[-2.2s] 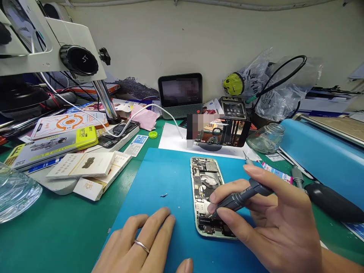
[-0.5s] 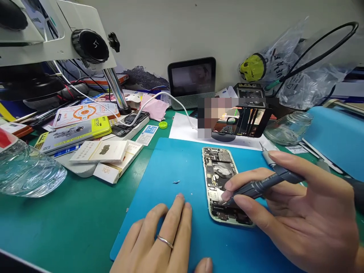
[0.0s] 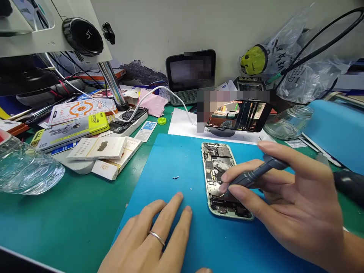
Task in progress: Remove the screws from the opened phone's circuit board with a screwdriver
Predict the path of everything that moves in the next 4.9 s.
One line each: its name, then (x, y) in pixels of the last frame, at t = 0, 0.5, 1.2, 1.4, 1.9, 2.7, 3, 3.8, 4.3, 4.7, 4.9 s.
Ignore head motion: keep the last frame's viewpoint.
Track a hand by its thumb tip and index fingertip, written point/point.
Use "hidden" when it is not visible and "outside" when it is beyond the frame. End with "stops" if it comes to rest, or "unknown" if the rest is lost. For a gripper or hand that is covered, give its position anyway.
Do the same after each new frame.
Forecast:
dark grey precision screwdriver: (250, 176) (251, 175) (263, 179) (257, 176) (254, 169) (255, 167) (256, 166) (261, 166) (260, 166) stops
right hand: (233, 186)/(257, 144) (233, 183)/(261, 141) (236, 181)/(246, 181) (234, 177)/(241, 176) (233, 169)/(237, 172) (235, 166)/(243, 170) (236, 165)/(241, 170) (240, 164)/(244, 169) (240, 164)/(244, 168) (238, 163)/(239, 168) (238, 162)/(239, 168)

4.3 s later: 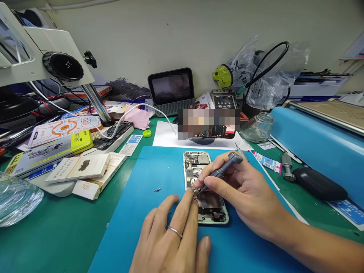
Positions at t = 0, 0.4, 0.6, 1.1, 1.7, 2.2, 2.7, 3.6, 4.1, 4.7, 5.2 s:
dark grey precision screwdriver: (220, 171) (218, 171) (218, 171) (217, 170) (215, 172) (216, 171) (218, 171) (215, 172) (224, 182) (221, 183) (217, 190)
left hand: (200, 229)/(196, 199) (200, 230)/(196, 199) (199, 229)/(196, 199) (196, 230)/(198, 205) (195, 229)/(199, 206) (197, 229)/(197, 204) (193, 228)/(196, 200) (191, 227)/(194, 204) unknown
right hand: (202, 172)/(211, 174) (200, 171)/(208, 174) (200, 170)/(207, 174) (199, 169)/(208, 173) (196, 172)/(204, 176) (197, 171)/(206, 176) (200, 172)/(210, 173) (197, 176)/(207, 177) (205, 186)/(214, 165) (202, 188)/(213, 150) (201, 198)/(215, 180)

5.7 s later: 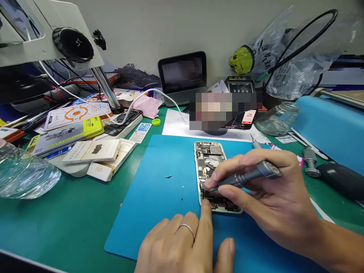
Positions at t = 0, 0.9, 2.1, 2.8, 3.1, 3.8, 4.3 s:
dark grey precision screwdriver: (242, 178) (244, 178) (243, 172) (241, 172) (242, 171) (244, 168) (244, 168)
left hand: (216, 227)/(208, 199) (215, 227)/(208, 197) (211, 222)/(204, 195) (214, 223)/(203, 192) (218, 222)/(203, 189) (206, 217)/(202, 180) (204, 213)/(199, 179)
right hand: (221, 186)/(242, 170) (216, 186)/(244, 168) (220, 174)/(240, 158) (216, 177)/(235, 161) (218, 175)/(240, 158) (219, 168)/(243, 153) (219, 168)/(246, 152)

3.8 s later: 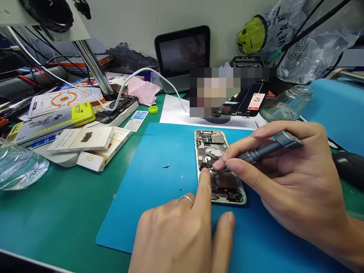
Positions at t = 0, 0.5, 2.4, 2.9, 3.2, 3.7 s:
dark grey precision screwdriver: (254, 155) (255, 154) hidden (255, 148) (236, 147) (250, 145)
left hand: (206, 207)/(202, 169) (205, 203)/(199, 168) (214, 243)/(215, 197) (210, 235)/(220, 202) (215, 235)/(217, 197) (215, 230)/(219, 197)

